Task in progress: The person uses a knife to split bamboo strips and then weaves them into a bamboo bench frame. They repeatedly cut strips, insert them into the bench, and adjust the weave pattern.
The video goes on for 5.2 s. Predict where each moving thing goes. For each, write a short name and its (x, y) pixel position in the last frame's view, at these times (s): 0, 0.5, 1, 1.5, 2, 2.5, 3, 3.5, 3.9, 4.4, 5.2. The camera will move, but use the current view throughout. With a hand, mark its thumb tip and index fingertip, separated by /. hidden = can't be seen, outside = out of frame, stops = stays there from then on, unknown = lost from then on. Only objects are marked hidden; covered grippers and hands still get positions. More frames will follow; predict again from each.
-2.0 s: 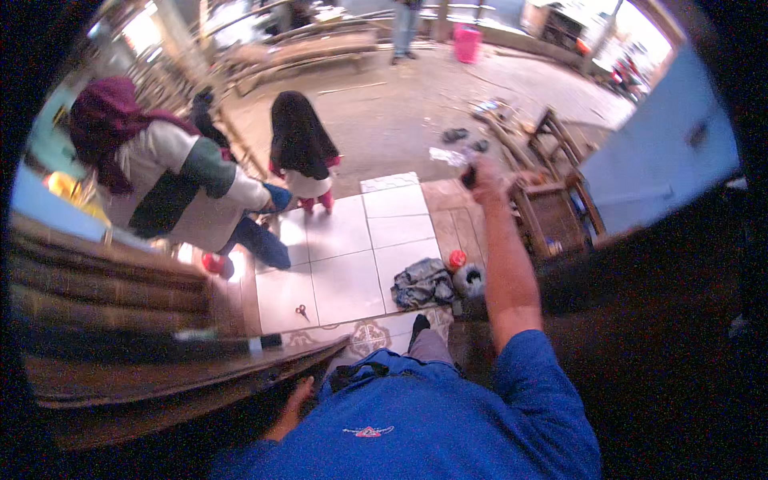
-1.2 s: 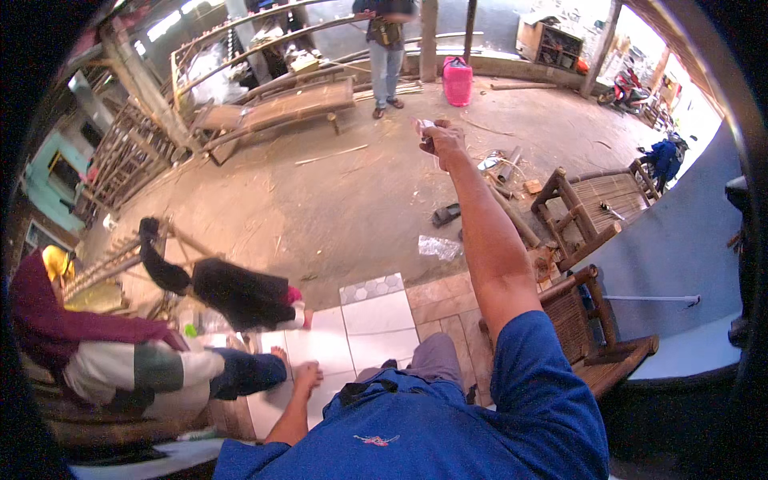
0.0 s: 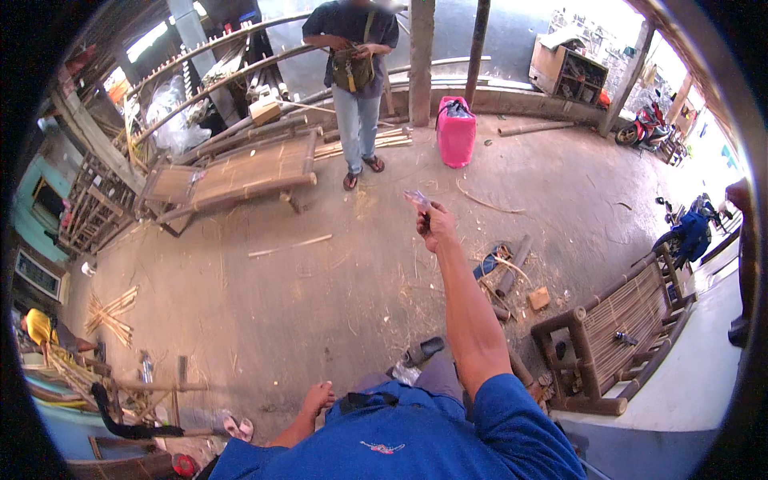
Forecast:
small folded banknotes: (419, 199) (398, 147) (381, 131) hidden hidden hidden hidden hidden hidden hidden hidden
left hand: (329, 381)/(330, 386) (325, 341)/(327, 349) (324, 293)/(327, 303) (322, 298)/(321, 296) (376, 230)/(373, 239) (435, 213)/(429, 218) (498, 176)/(492, 179) (574, 219)/(565, 219) (613, 270)/(607, 269) (604, 302)/(609, 313) (603, 309)/(608, 320)
right hand: (421, 204)/(423, 199) (401, 148)/(402, 147) (384, 127)/(384, 129) (405, 163)/(397, 175) (487, 373)/(482, 376) (492, 302)/(486, 305) (506, 324)/(498, 323) (569, 352)/(552, 367) (568, 351)/(558, 370) (575, 351)/(566, 369) (572, 362)/(563, 371)

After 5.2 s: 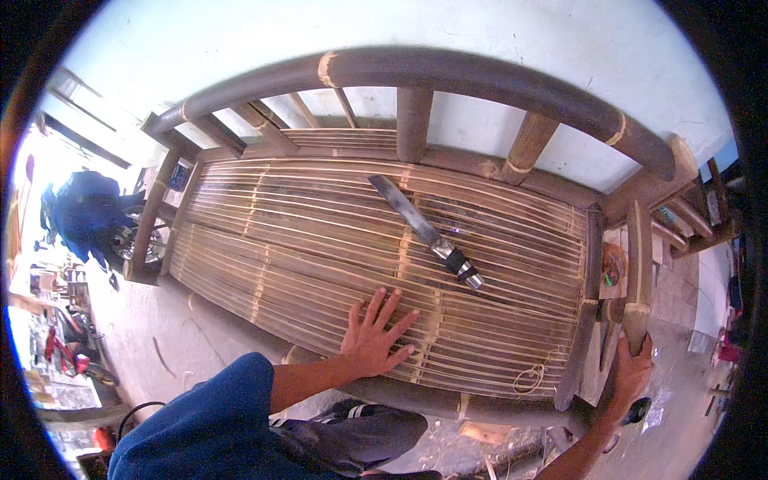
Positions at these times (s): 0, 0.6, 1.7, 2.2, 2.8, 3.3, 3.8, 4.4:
machete with black and silver handle: (425, 230) (425, 230) (425, 230) (407, 227) (561, 447) (575, 400) (553, 423) (507, 472)
flat bamboo strip with dark skin: hidden (557, 432) (557, 432) (557, 432) (557, 432) (557, 432) (554, 436) (491, 455)
left hand: (412, 347)/(416, 310) (398, 311)/(397, 278) (461, 397)/(486, 368) (453, 393)/(478, 370) (504, 398)/(539, 373) (500, 396)/(534, 371) (503, 396)/(537, 372) (543, 426)/(540, 429)
right hand: (624, 334)/(647, 332) (582, 327)/(606, 325) (495, 350)/(520, 341) (412, 254)/(432, 248) (529, 437)/(526, 437) (551, 399)/(547, 403) (520, 424)/(519, 425) (465, 463)/(473, 459)

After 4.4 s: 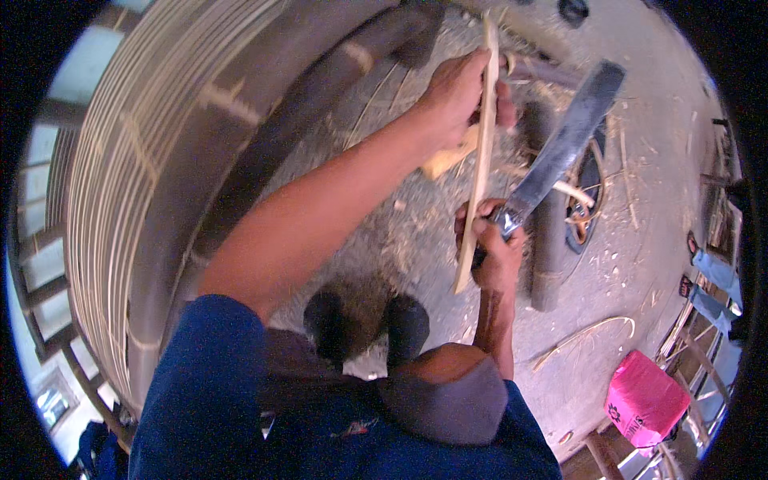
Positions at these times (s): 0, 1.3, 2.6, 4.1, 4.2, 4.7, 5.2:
machete with black and silver handle: (546, 168) (591, 111) (553, 72) (470, 108) (472, 109) (441, 161) (485, 169)
flat bamboo strip with dark skin: (480, 162) (479, 131) (502, 136) (523, 118) (519, 118) (470, 95) (451, 121)
narrow bamboo splint: hidden hidden hidden hidden hidden (521, 91) (595, 200)
left hand: (480, 49)/(497, 73) (481, 94)/(484, 90) (493, 148)/(487, 128) (528, 93)/(506, 71) (527, 92)/(504, 70) (471, 73)/(447, 67) (430, 147)/(427, 152)
right hand: (476, 223)/(482, 208) (538, 171)/(525, 157) (517, 204)/(544, 139) (476, 161)/(493, 157) (487, 157)/(502, 152) (437, 217)/(443, 221) (466, 224)/(478, 220)

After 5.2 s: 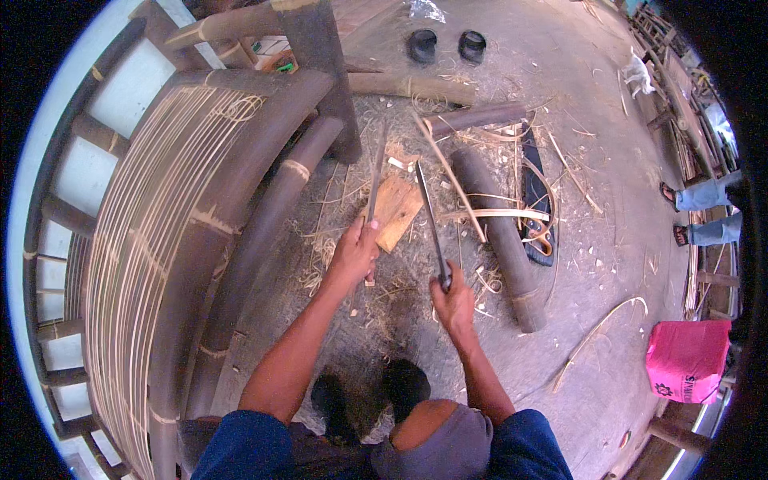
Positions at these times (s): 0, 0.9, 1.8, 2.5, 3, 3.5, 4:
machete with black and silver handle: (432, 228) hidden (342, 254) (348, 255) (468, 206) (401, 252) (392, 233)
flat bamboo strip with dark skin: (376, 198) (386, 231) (379, 246) (370, 246) (344, 211) (324, 201) (332, 208)
left hand: (375, 225)/(376, 230) (378, 278)/(380, 285) (371, 274)/(376, 259) (364, 272)/(364, 255) (350, 254)/(348, 234) (307, 182)/(312, 174) (276, 174)/(287, 184)
right hand: (432, 281)/(443, 275) (459, 242)/(467, 231) (401, 282)/(409, 274) (414, 280)/(422, 269) (467, 241)/(475, 240) (407, 298)/(418, 302) (397, 280)/(407, 284)

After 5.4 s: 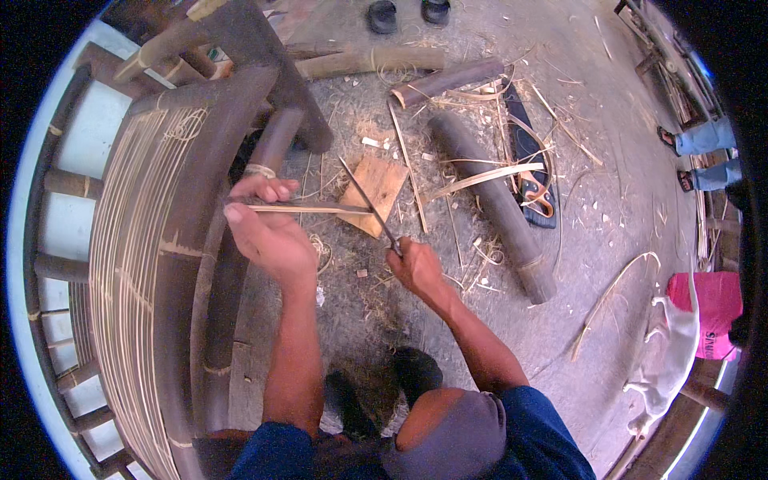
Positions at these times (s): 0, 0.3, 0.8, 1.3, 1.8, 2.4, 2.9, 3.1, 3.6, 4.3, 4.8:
machete with black and silver handle: (372, 208) (341, 201) (369, 209) (380, 176) (349, 173) (351, 166) (335, 158) (342, 143) (325, 173) (337, 194) (301, 183)
flat bamboo strip with dark skin: (300, 209) (308, 218) (298, 216) (332, 187) (360, 194) (361, 192) (359, 190) (367, 181) (322, 210) (298, 220) (310, 233)
left hand: (223, 206)/(257, 194) (241, 206)/(268, 219) (228, 202)/(255, 216) (337, 183)/(331, 163) (371, 205)/(363, 180) (373, 207)/(364, 180) (366, 203)/(360, 181) (370, 208)/(360, 179) (298, 198)/(316, 222) (236, 220)/(256, 238) (268, 236)/(288, 242)
right hand: (390, 252)/(402, 253) (359, 255)/(371, 250) (390, 257)/(401, 256) (394, 254)/(389, 224) (386, 233)/(367, 237) (388, 236)/(380, 258) (372, 228)/(365, 189) (371, 223)/(366, 178) (357, 233)/(362, 206) (357, 243)/(367, 255) (344, 277)/(358, 267)

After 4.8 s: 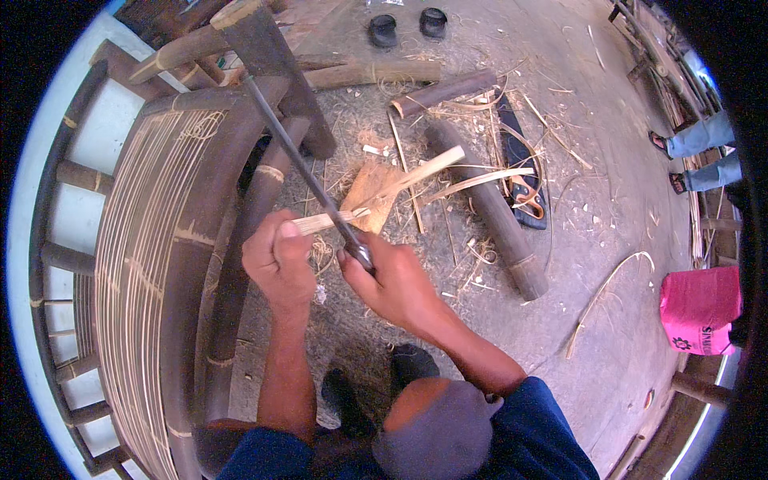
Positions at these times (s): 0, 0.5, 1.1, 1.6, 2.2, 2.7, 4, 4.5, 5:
machete with black and silver handle: (310, 180) (314, 214) (342, 199) (347, 205) (320, 230) (346, 202) (369, 224) (382, 226) (366, 233)
flat bamboo strip with dark skin: (318, 222) (309, 223) (316, 215) (313, 218) (310, 216) (297, 210) (315, 209) stops
left hand: (281, 222)/(297, 231) (262, 217)/(284, 218) (279, 202)/(288, 204) (267, 200)/(284, 214) (248, 195)/(268, 193) (227, 186)/(245, 189) (235, 180)/(270, 210) (222, 193)/(263, 211) (244, 202)/(281, 210)
right hand: (347, 264)/(359, 257) (336, 262)/(350, 259) (361, 249)/(375, 249) (366, 249)/(377, 250) (348, 261)/(359, 259) (363, 248)/(374, 244) (379, 258)/(391, 258) (390, 259)/(401, 258) (372, 266)/(383, 264)

